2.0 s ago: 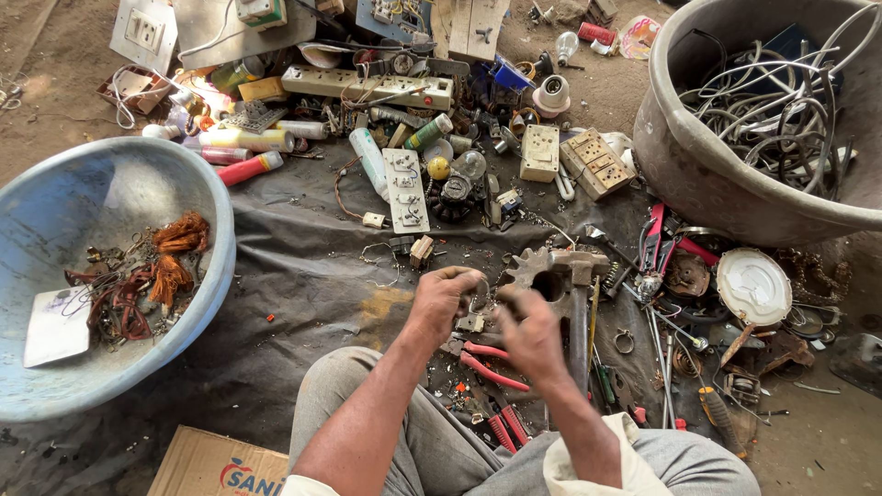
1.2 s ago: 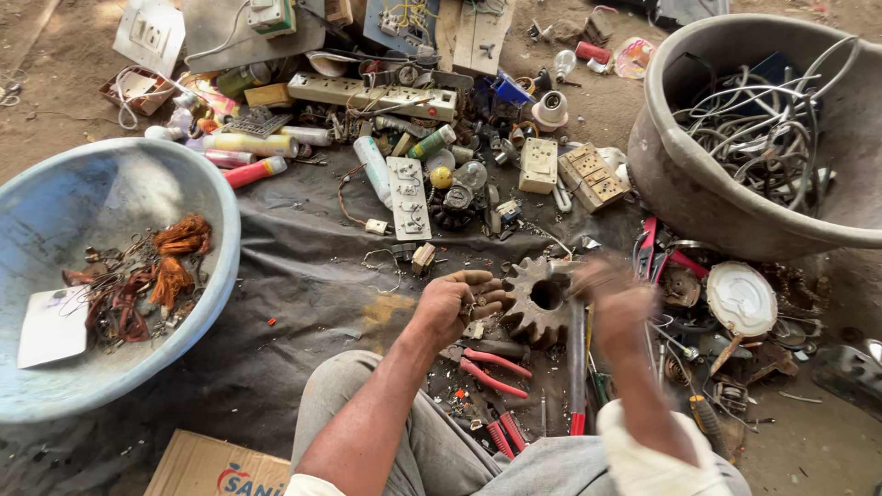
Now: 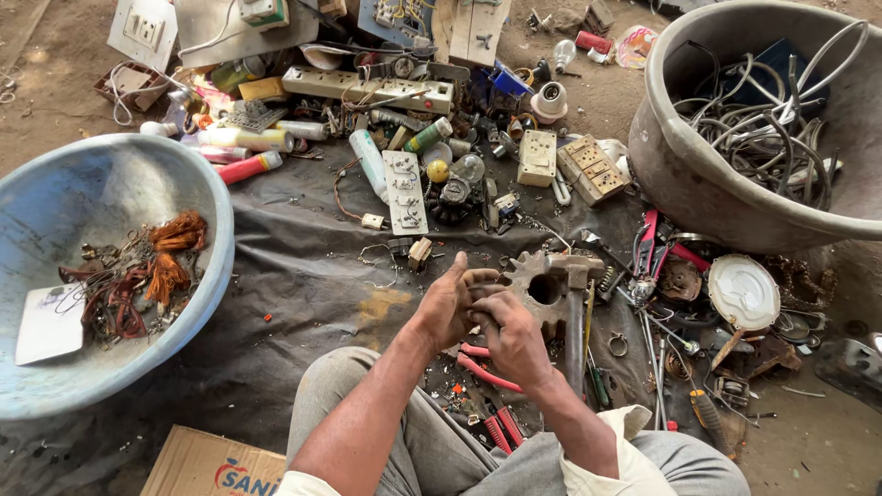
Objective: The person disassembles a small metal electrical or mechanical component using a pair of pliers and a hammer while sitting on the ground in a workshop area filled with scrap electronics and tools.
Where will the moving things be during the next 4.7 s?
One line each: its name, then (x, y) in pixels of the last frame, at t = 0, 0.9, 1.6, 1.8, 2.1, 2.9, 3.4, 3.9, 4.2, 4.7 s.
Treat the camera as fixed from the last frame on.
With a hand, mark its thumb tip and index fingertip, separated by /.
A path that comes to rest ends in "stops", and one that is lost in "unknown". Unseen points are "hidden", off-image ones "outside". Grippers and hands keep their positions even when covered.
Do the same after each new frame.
red-handled pliers: (477, 364) (477, 364) (463, 354) (488, 321) (489, 318) (475, 313) (462, 364) (488, 324) (485, 326) (465, 357)
small metal component: (475, 303) (491, 285) (436, 257) (442, 259) (450, 262) (451, 268) (458, 272) (466, 277) (469, 283) (455, 279)
left hand: (458, 255)/(495, 276) (484, 282)/(488, 281) (451, 254)/(451, 256) (445, 247)/(446, 246) (449, 250)/(452, 249) (454, 253)/(458, 255) (388, 233)/(399, 240) (460, 260)/(470, 261) (471, 261)/(480, 265) (455, 247)/(467, 264)
right hand: (478, 314)/(476, 303) (499, 306)/(499, 292) (473, 374)/(486, 370) (495, 355)/(498, 342) (487, 361)/(473, 328) (464, 341)/(468, 334) (445, 387)/(451, 367) (491, 357)/(486, 353) (498, 365)/(479, 351) (475, 373)/(481, 357)

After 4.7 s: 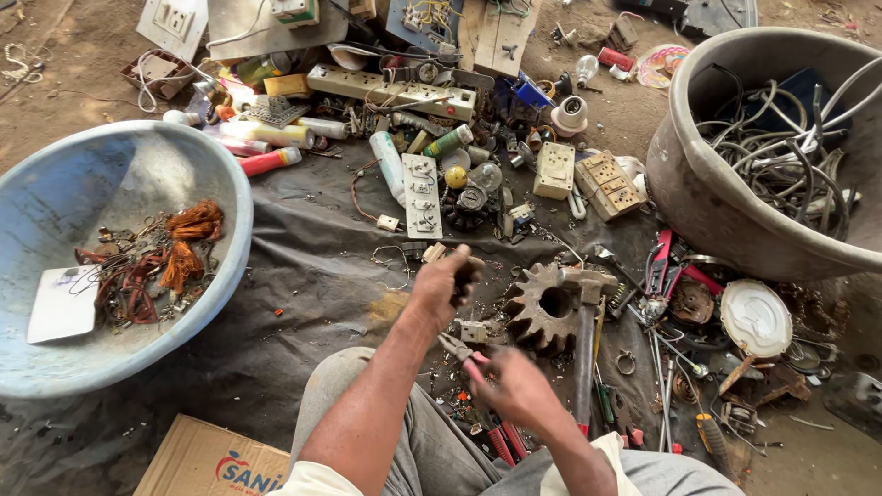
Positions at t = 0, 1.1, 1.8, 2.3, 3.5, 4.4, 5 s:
red-handled pliers: (470, 361) (487, 376) stops
small metal component: (464, 282) (494, 299) (494, 301) (505, 294) (506, 292) (520, 295) (514, 289)
left hand: (467, 251)/(478, 268) (477, 257)/(513, 283) (489, 305)/(507, 282) (499, 294)/(503, 291) (497, 283)/(504, 284) (513, 294)/(516, 288) (514, 291)/(516, 284)
right hand: (479, 378)/(485, 363) (501, 314)/(501, 302) (498, 312)/(498, 295) (511, 301)/(521, 278) (513, 304)/(513, 282) (526, 295)/(537, 272) (523, 295)/(537, 264)

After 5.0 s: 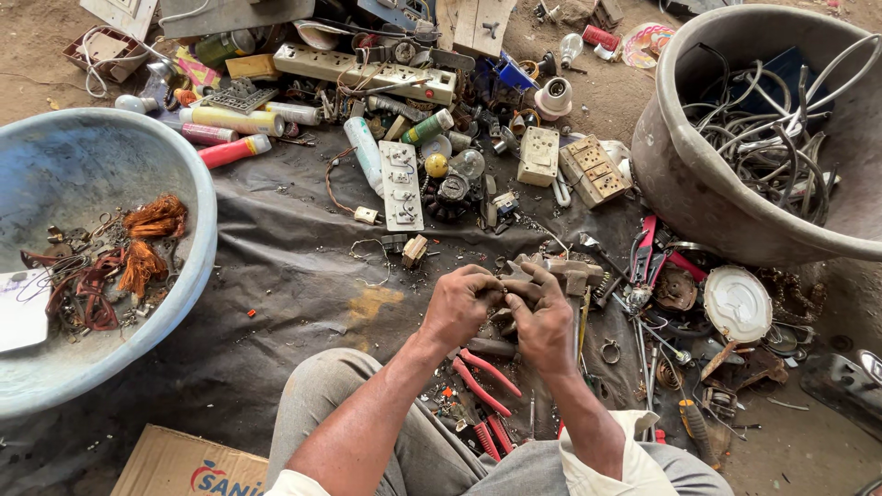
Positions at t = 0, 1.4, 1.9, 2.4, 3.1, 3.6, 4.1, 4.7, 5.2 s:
metal-handled hammer: (575, 296) (575, 296) (575, 296) (575, 296) (575, 296) (575, 296) (575, 296) (575, 296) (586, 336)
small beige transformer: (415, 248) (415, 248) (415, 248) (415, 248) (429, 266) (529, 292) (527, 298) (521, 304) (522, 295)
left hand: (500, 291)/(502, 283) (435, 242)/(438, 260) (367, 227)/(379, 229) (349, 239)/(360, 236) (398, 237)/(398, 229) (504, 311)/(517, 281) (451, 329)/(447, 322) (452, 280)/(452, 279) (523, 332)/(532, 300)
right hand: (509, 295)/(523, 262) (712, 203)/(695, 202) (448, 261)/(449, 249) (429, 200)/(452, 174) (421, 285)/(446, 240) (513, 307)/(537, 277) (517, 318)/(544, 281) (433, 401)/(441, 391) (591, 310)/(595, 295)

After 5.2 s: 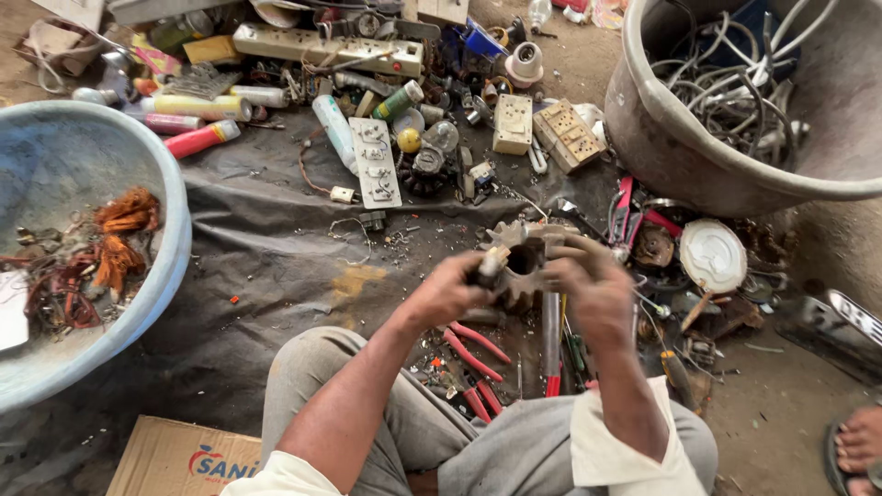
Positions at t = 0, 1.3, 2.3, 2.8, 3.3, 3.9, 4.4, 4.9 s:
metal-handled hammer: (554, 292) (554, 272) (569, 260) (570, 281) (530, 303) (562, 292) (557, 296) (555, 299)
small beige transformer: (493, 260) hidden hidden hidden hidden (498, 254) (502, 249) (506, 246)
short steel chisel: (477, 277) (512, 231) (512, 248) (451, 217) (452, 233) (489, 256) (468, 236) (498, 220)
left hand: (496, 295)/(503, 264) (517, 240)/(515, 213) (520, 247)/(521, 219) (461, 218)/(456, 212) (457, 249)/(442, 236) (488, 266)/(489, 255) (489, 252)/(480, 242) (517, 224)/(519, 226)
right hand: (557, 266)/(561, 253) (540, 274)/(542, 276) (570, 296)/(580, 268) (560, 297)/(557, 288) (521, 306)/(522, 310) (552, 297)/(550, 301) stops

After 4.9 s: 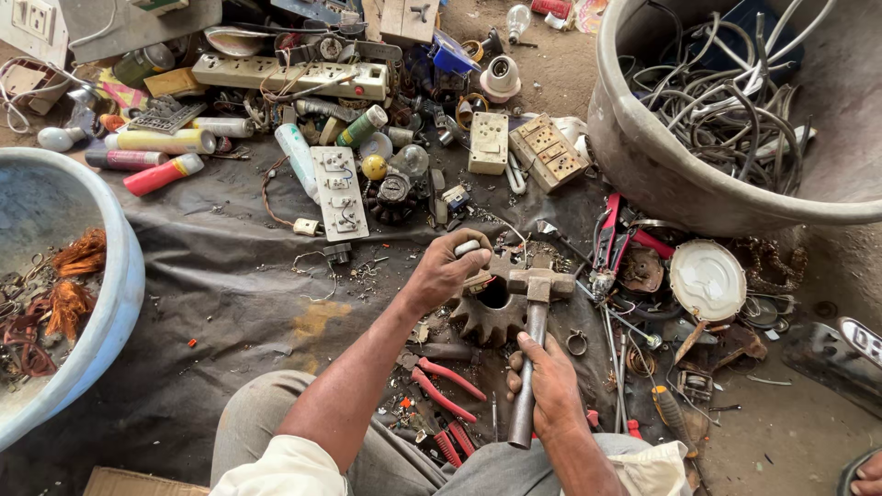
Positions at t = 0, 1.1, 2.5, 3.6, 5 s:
metal-handled hammer: (535, 331) (577, 285) (532, 335) (526, 328) (577, 262)
small beige transformer: (477, 278) hidden (461, 269) (456, 278) (456, 278)
short steel chisel: (469, 249) (480, 258) hidden (423, 218) (489, 249)
left hand: (488, 254)/(491, 255) (490, 270)/(499, 264) (467, 269)/(442, 265) (449, 205)/(452, 216) (517, 257)/(509, 267)
right hand: (523, 335)/(521, 334) (560, 339)/(577, 293) (522, 347)/(523, 338) (521, 337)/(516, 330) (561, 310)/(582, 253)

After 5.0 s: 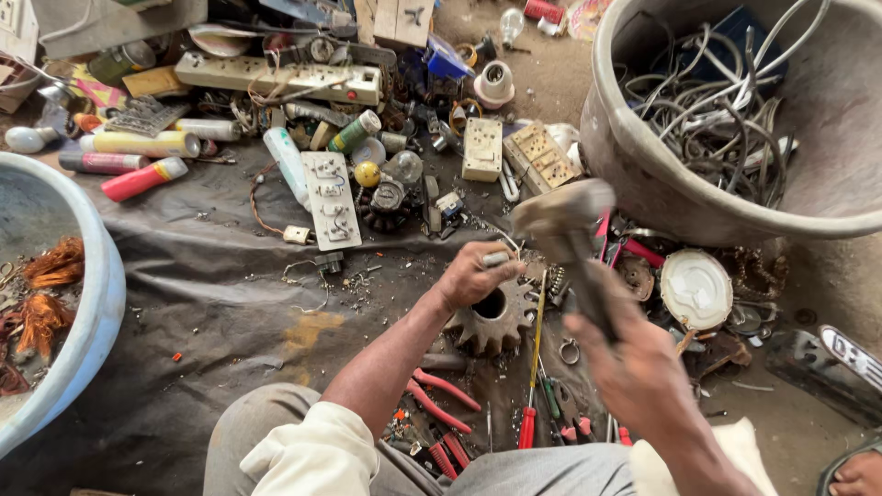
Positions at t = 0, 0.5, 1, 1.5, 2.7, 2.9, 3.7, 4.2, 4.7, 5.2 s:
metal-handled hammer: (586, 276) (681, 276) (671, 289) (592, 312) (528, 332) (507, 338) (517, 411) stops
small beige transformer: (468, 289) (468, 289) (468, 289) (468, 289) (468, 289) (468, 289) (502, 320) (497, 326) (468, 325) (463, 318)
short steel chisel: (495, 259) (498, 261) (496, 264) (500, 265) (434, 236) (447, 238) (443, 267) (472, 283) (450, 274) (439, 257)
left hand: (523, 268)/(514, 277) (526, 270)/(516, 275) (521, 273)/(511, 279) (520, 279)/(512, 275) (452, 226)/(466, 247) (468, 234)/(486, 246) (468, 271)/(482, 268) (497, 284)/(503, 288) (471, 274)/(475, 272) (459, 249)/(465, 259)
right hand: (572, 323)/(592, 266) (608, 318)/(626, 277) (600, 323)/(632, 270) (580, 347)/(573, 313) (515, 346)/(520, 331) (499, 349)/(534, 312) (481, 332)/(499, 303) (472, 343)/(489, 288) (456, 328)/(473, 288) (467, 341)/(488, 291)

